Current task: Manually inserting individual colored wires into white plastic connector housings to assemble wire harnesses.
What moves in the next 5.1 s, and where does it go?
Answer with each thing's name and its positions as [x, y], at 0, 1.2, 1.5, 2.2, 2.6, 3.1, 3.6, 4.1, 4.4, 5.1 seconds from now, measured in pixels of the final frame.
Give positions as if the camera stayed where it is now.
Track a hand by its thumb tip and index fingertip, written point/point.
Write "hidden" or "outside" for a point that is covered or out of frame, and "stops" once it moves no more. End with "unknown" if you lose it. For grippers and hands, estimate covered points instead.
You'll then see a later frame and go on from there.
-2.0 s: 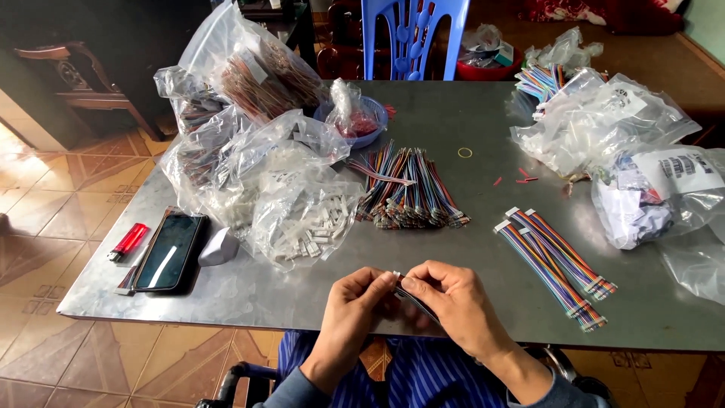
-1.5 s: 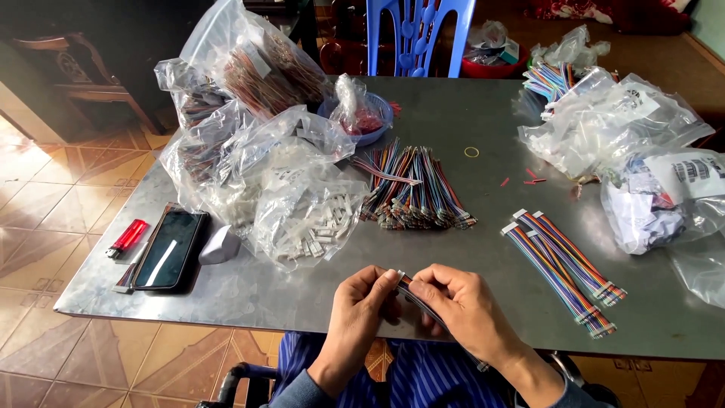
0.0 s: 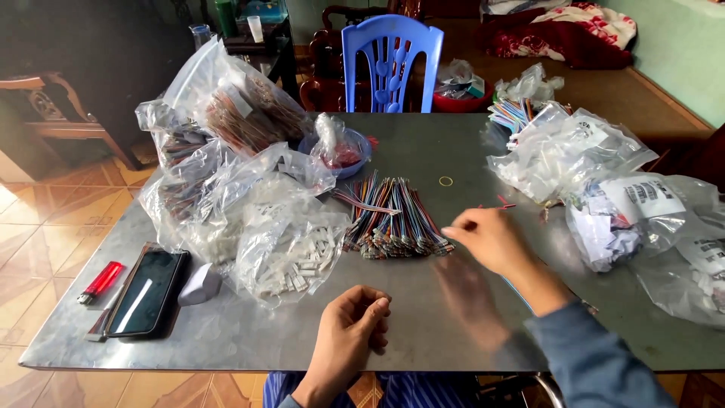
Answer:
rainbow ribbon cable: hidden [432, 218] [408, 237] [397, 264] [399, 273] [395, 275] [400, 276] [410, 293] [413, 297] [418, 323]
left hand: [384, 301]/[388, 311] [394, 296]/[395, 301] [408, 268]/[407, 284] [411, 314]/[408, 311] [396, 323]/[398, 329] [391, 322]/[393, 337] [396, 325]/[400, 336] [397, 330]/[400, 339] [398, 337]/[401, 342] [407, 369]/[402, 373]
right hand: [447, 232]/[459, 243] [427, 237]/[431, 236] [412, 257]/[421, 263] [408, 294]/[409, 309] [399, 317]/[400, 324] [394, 319]/[395, 329] [395, 318]/[397, 329] [390, 325]/[384, 319] [390, 325]/[388, 325] [410, 297]/[410, 297]

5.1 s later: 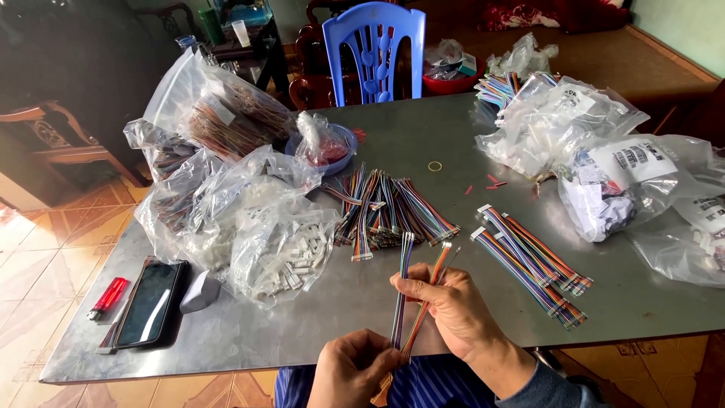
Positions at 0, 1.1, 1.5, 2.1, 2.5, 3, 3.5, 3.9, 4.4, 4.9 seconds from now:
rainbow ribbon cable: [408, 308] [428, 362] [423, 347] [442, 321] [453, 315] [456, 319] [437, 330] [433, 332] stops
white plastic connector housing: hidden hidden hidden hidden hidden hidden [363, 297] [378, 304] [379, 302] [374, 297]
handful of white connector housings: [294, 269] [294, 269] [294, 269] [295, 255] [308, 269] [313, 283] stops
left hand: [401, 353]/[396, 357] [387, 310]/[386, 319] [374, 298]/[373, 310] [312, 277]/[313, 257] [341, 283]/[343, 272] [377, 280]/[381, 279] [367, 303]/[368, 293] [379, 301]/[383, 312] [382, 300]/[382, 313] [374, 300]/[380, 295]
right hand: [397, 283]/[397, 284] [386, 325]/[408, 333] [380, 307]/[398, 322] [405, 289]/[408, 300] [417, 278]/[416, 288] [415, 284]/[418, 293] [394, 300]/[404, 317] [391, 307]/[398, 319] [388, 308]/[394, 319] [395, 301]/[398, 313]

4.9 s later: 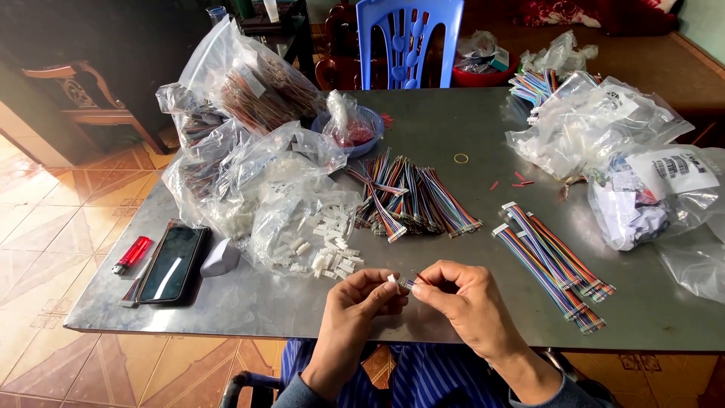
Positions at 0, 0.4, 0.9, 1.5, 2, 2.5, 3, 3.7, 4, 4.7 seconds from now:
left hand: [393, 283]/[398, 279] [391, 286]/[400, 289] [397, 282]/[396, 300] [391, 282]/[402, 290] [387, 281]/[396, 264] [391, 283]/[400, 268] [388, 288]/[397, 266] [385, 286]/[396, 272] [387, 287]/[397, 273] [387, 290]/[400, 277]
right hand: [414, 286]/[416, 298] [411, 289]/[418, 306] [404, 292]/[409, 304] [412, 288]/[416, 304] [405, 290]/[401, 302] [407, 290]/[404, 300] [405, 289]/[416, 305] [398, 287]/[403, 302] [399, 297]/[407, 308] [400, 294]/[400, 301]

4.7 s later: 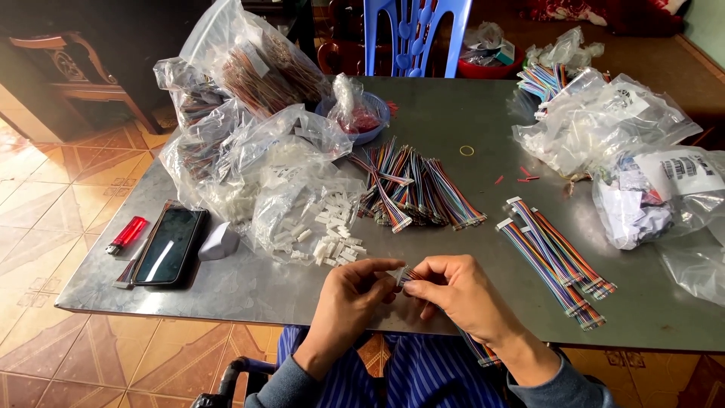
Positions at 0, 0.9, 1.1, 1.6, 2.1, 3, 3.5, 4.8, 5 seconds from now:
rainbow ribbon cable: [457, 321] [445, 313] [445, 314] [443, 302] [412, 267] [421, 300] [427, 342] [448, 336] [447, 337]
white plastic connector housing: [402, 278] [403, 269] [405, 270] [423, 242] [393, 199] [416, 242] [389, 293] [395, 283] [395, 281]
left hand: [392, 280]/[405, 267] [401, 273]/[402, 288] [401, 271]/[403, 288] [410, 284]/[414, 279] [422, 303]/[410, 320] [425, 355]/[414, 361] [408, 288]/[401, 293] [389, 281]/[393, 275] [389, 279]/[391, 274]
right hand: [404, 284]/[404, 292] [404, 280]/[405, 294] [407, 279]/[406, 290] [422, 255]/[417, 264] [413, 284]/[408, 288] [428, 259]/[424, 256] [402, 302]/[409, 310] [416, 285]/[410, 297] [415, 285]/[412, 300]

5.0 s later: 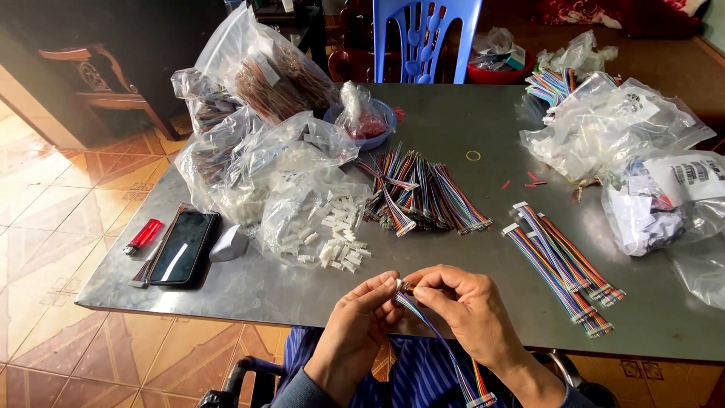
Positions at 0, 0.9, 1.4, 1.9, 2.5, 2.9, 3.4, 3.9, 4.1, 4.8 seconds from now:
rainbow ribbon cable: [450, 341] [456, 341] [464, 343] [461, 343] [469, 339] [469, 336] [465, 327] [459, 320] [454, 319] [444, 321]
white plastic connector housing: [399, 284] [405, 284] [411, 286] [410, 285] [410, 282] [409, 282] [409, 279] [410, 275] [414, 275] [399, 270]
left hand: [393, 282]/[395, 278] [398, 280]/[402, 278] [409, 296]/[410, 279] [410, 294]/[410, 279] [412, 288]/[411, 276] [410, 289]/[409, 275] [409, 285]/[409, 274] [408, 273]/[416, 286] [414, 276]/[419, 287] [396, 264]/[393, 290]
right hand: [418, 288]/[414, 303] [419, 287]/[420, 304] [428, 289]/[431, 308] [427, 289]/[431, 309] [421, 285]/[423, 303] [416, 287]/[422, 300] [419, 284]/[422, 294] [418, 282]/[415, 295] [421, 282]/[420, 296] [410, 291]/[412, 302]

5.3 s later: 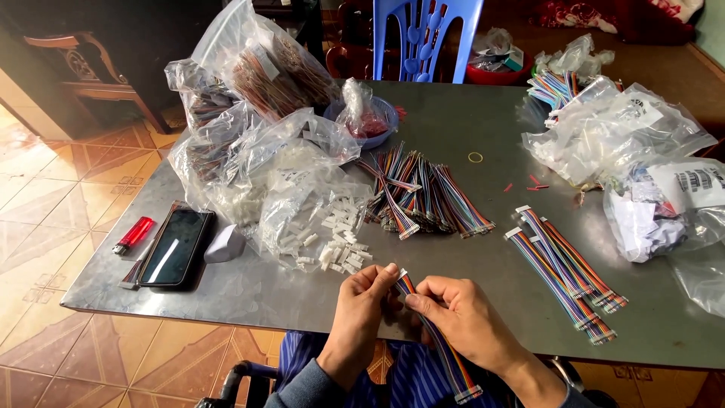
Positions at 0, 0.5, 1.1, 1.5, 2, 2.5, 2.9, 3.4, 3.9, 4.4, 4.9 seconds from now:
rainbow ribbon cable: [439, 337] [441, 333] [549, 260] [556, 258] [564, 255] stops
white plastic connector housing: [401, 275] [405, 271] [513, 210] [520, 211] [528, 212] stops
rainbow ribbon cable: hidden hidden hidden [462, 199] [439, 228] [416, 252] [419, 251] [426, 259] [438, 266] [442, 313] [434, 347]
left hand: [396, 264]/[392, 292] [400, 262]/[393, 290] [401, 265]/[407, 263] [411, 282]/[413, 285] [425, 274]/[425, 288] [419, 297]/[419, 310] [415, 294]/[412, 313] [413, 296]/[411, 311] [420, 313]/[417, 321] [430, 366]/[422, 372] [416, 299]/[410, 304]
right hand: [406, 298]/[418, 318] [416, 309]/[426, 316] [520, 234]/[522, 246] [472, 220]/[482, 209] [438, 261]/[438, 262] [417, 283]/[413, 288] [414, 291]/[414, 296] [419, 290]/[417, 297] [414, 296]/[409, 290] [433, 275]/[432, 269] [406, 302]/[409, 315]

